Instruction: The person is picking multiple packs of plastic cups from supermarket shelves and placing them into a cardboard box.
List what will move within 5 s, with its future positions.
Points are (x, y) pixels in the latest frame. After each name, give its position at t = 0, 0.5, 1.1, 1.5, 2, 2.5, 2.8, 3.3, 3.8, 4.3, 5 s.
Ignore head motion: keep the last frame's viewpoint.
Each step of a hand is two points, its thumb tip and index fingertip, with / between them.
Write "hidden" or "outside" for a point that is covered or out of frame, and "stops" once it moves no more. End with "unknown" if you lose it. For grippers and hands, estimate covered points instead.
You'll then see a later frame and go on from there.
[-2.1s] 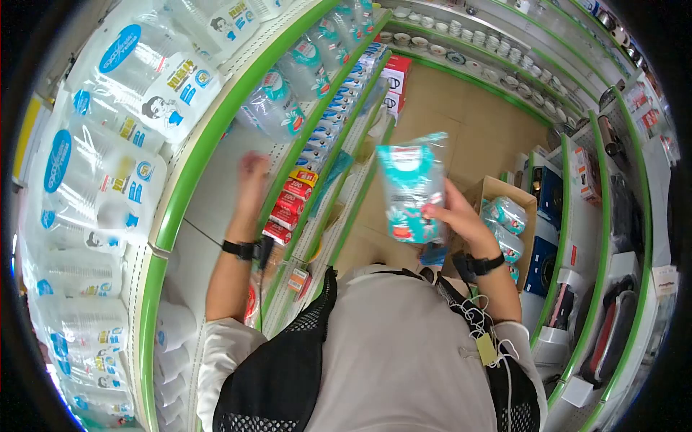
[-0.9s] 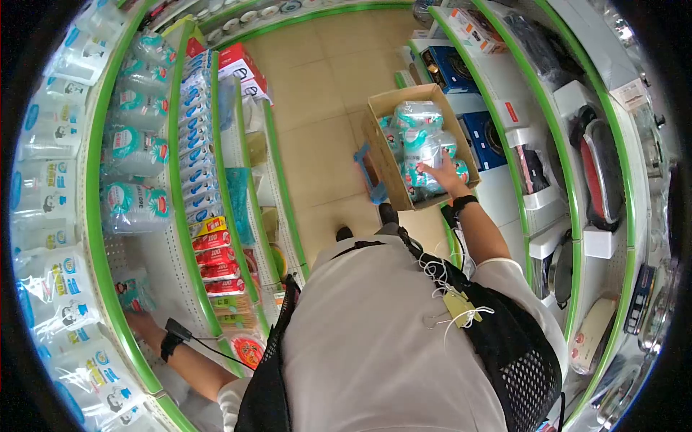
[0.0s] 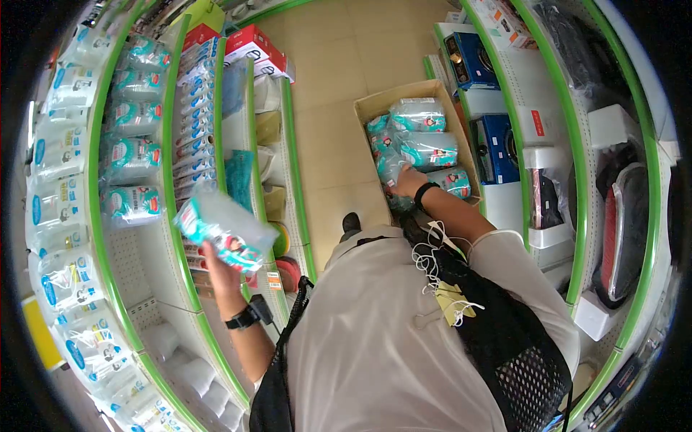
teal pack of plastic cups: (394, 178) (401, 189) (404, 191) (404, 191) (404, 191) (407, 196) (409, 200) (410, 202) (404, 189) stops
teal pack of plastic cups: (224, 230) (313, 161) (388, 132) (382, 133) (379, 132) (381, 140) (381, 140) (381, 140) (378, 138) (379, 139) (394, 126)
left hand: (203, 240)/(217, 225) (300, 154)/(315, 150) (369, 142)/(356, 144) (388, 170)/(376, 156) (371, 155)/(368, 145) (410, 186)/(410, 185) (412, 182)/(411, 180) (417, 188)/(412, 179) (407, 171)/(403, 158) (401, 163)/(388, 156) (381, 135)/(379, 129)
right hand: (390, 189)/(410, 165) (404, 199)/(417, 175) (388, 128)/(402, 111) (375, 136)/(393, 115) (380, 127)/(392, 116) (433, 146)/(419, 139) (431, 148)/(419, 143) (404, 154)/(399, 138) (407, 145)/(398, 129) (427, 123)/(411, 107) (471, 157)/(472, 152)

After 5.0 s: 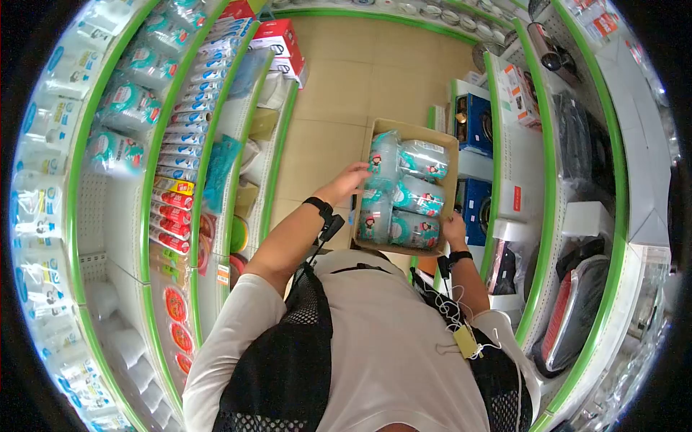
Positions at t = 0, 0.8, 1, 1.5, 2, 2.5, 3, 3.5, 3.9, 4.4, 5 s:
teal pack of plastic cups: (115, 152) (115, 152) (115, 152) (114, 157) (181, 183) (346, 185) (446, 191) (427, 208) (417, 237) (423, 213) (421, 151)
teal pack of plastic cups: hidden hidden hidden hidden (90, 178) (114, 157) (104, 196) (171, 220) (198, 223) (210, 218) (209, 230)
left hand: (371, 171)/(370, 165) (154, 223)/(152, 216) (119, 195)/(116, 191) (112, 166)/(108, 164) (152, 201)/(170, 182) (109, 149)/(101, 152) (84, 198)/(98, 181) (141, 223)/(163, 207) (171, 225)/(195, 211) (180, 219)/(203, 204) (181, 231)/(202, 216)
right hand: (445, 214)/(448, 209) (437, 171)/(451, 162) (399, 155)/(411, 139) (283, 173)/(295, 150) (181, 192)/(194, 165) (340, 206)/(351, 183) (442, 204)/(441, 189) (437, 228)/(444, 194) (438, 249)/(424, 217) (436, 232)/(437, 202) (437, 157)/(438, 129)

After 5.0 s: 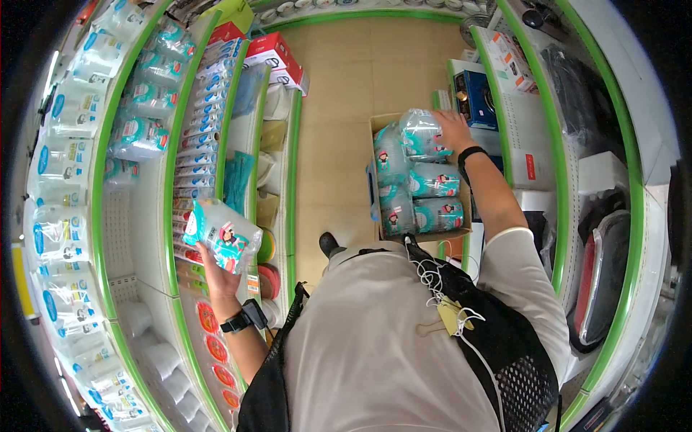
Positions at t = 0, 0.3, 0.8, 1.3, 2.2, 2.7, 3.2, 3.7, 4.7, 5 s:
teal pack of plastic cups: (224, 235) (230, 232) (253, 203) (279, 190) (433, 168) (432, 169) (432, 168) (425, 167) (430, 163) (430, 163)
teal pack of plastic cups: (121, 173) (121, 173) (121, 173) (121, 173) (121, 173) (121, 173) (121, 173) (127, 173) (140, 207) (163, 168)
left hand: (198, 240)/(217, 224) (205, 235)/(226, 221) (225, 202)/(247, 191) (258, 183)/(282, 177) (336, 181)/(345, 180) (281, 208)/(295, 204) (184, 209)/(188, 202) (126, 187)/(118, 194) (125, 210)/(139, 199) (156, 170)/(163, 158)
right hand: (438, 136)/(433, 108) (438, 134)/(432, 103) (438, 142)/(439, 129) (440, 176)/(437, 162) (449, 170)/(441, 142) (448, 170)/(442, 142) (446, 173)/(449, 154) (432, 178)/(442, 160) (186, 152)/(194, 131) (179, 174)/(191, 134)

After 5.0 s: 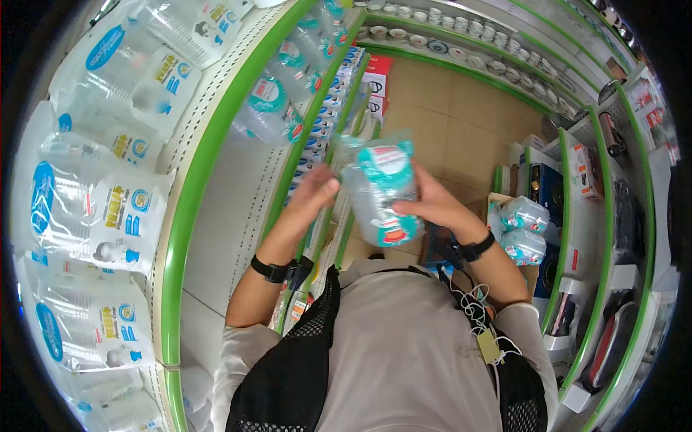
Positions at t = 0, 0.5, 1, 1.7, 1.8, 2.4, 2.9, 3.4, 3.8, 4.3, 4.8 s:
teal pack of plastic cups: (382, 192) (571, 257) (539, 285) (540, 291) (540, 291) (540, 291) (540, 291) (532, 293) stops
teal pack of plastic cups: (271, 107) (268, 108) (327, 137) (364, 242) (369, 242) (382, 239) (486, 245) (501, 272) (497, 279) stops
left hand: (333, 179)/(320, 160) (279, 111)/(261, 110) (322, 140)/(318, 134) (356, 247)/(352, 232) (361, 250)/(356, 233) (379, 243)/(375, 229) (496, 241)/(488, 238) (518, 267)/(503, 267) (514, 278)/(499, 258) (500, 270)/(485, 245) (508, 269)/(486, 252)
right hand: (395, 209)/(397, 158) (555, 271)/(576, 251) (531, 289)/(538, 266) (534, 256)/(541, 235) (533, 255)/(539, 233) (538, 265)/(539, 249) (540, 268)/(546, 251) (532, 299)/(533, 283) (534, 286)/(537, 266) (528, 298)/(531, 277) (529, 294)/(532, 278)

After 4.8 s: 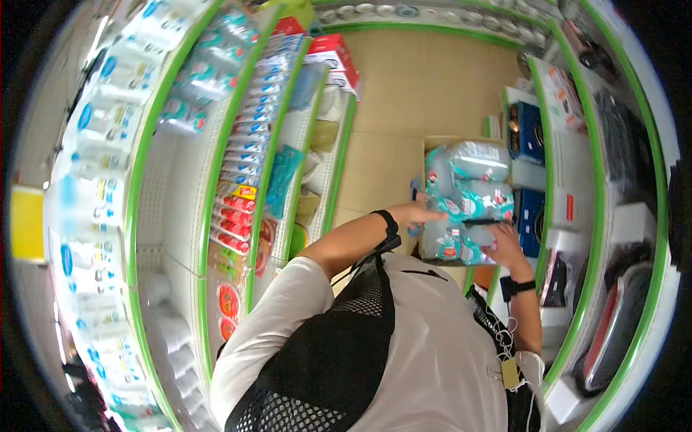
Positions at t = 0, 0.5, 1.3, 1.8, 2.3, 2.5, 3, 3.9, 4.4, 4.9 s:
teal pack of plastic cups: (480, 244) (451, 234) stops
teal pack of plastic cups: (184, 114) (184, 114) (190, 122) (260, 138) (430, 142) (476, 177) (433, 151) (441, 163) hidden hidden
teal pack of plastic cups: hidden hidden hidden (161, 119) (184, 120) (183, 120) (180, 131) (219, 187) (441, 169) (442, 166)
left hand: (444, 214)/(426, 199) (255, 152)/(255, 150) (173, 126)/(179, 126) (236, 135)/(261, 137) (174, 126)/(178, 123) (167, 121)/(173, 119) (166, 135)/(159, 133) (198, 190)/(216, 179) (424, 152)/(430, 159) (437, 149)/(443, 161)
right hand: (486, 248)/(486, 227) (483, 225)/(486, 209) (418, 188)/(425, 173) (262, 144)/(277, 118) (419, 154)/(444, 144) (455, 190)/(487, 183) (425, 164)/(460, 148) (481, 177)/(483, 158) (486, 161)/(493, 156) (456, 231)/(457, 210)

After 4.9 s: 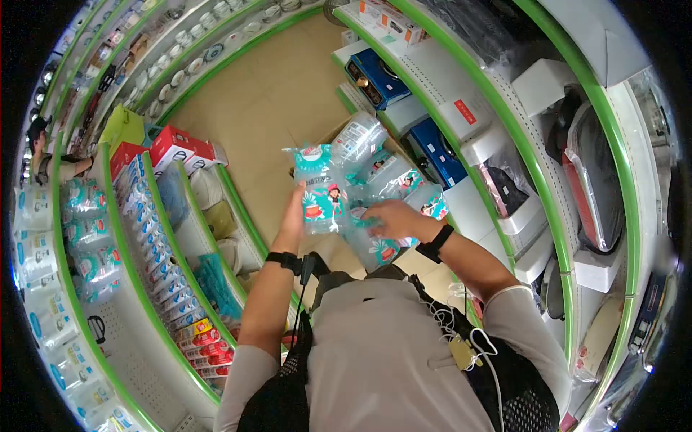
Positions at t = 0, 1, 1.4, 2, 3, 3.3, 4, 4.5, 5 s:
teal pack of plastic cups: hidden (387, 166) (359, 177) (362, 184) (303, 199) stops
teal pack of plastic cups: (97, 265) (97, 265) (97, 265) (97, 265) (96, 269) (95, 271) (177, 230) (297, 177) (378, 155)
teal pack of plastic cups: (101, 291) (101, 291) (101, 291) (101, 291) (101, 291) (101, 291) (101, 291) (106, 280) (117, 300)
left hand: (302, 181)/(317, 183) (348, 205)/(334, 185) (321, 216)/(323, 203) (260, 279)/(260, 269) (107, 268)/(107, 283) (100, 271)/(100, 276) (124, 277)/(122, 270) (99, 277)/(97, 290) (102, 315)/(110, 296)
right hand: (377, 233)/(364, 214) (395, 176)/(402, 134) (379, 173)/(358, 147) (385, 169)/(360, 154) (319, 189)/(304, 157) (256, 203)/(237, 170) (187, 247)/(189, 209) (299, 200)/(317, 158) (384, 184)/(391, 156)

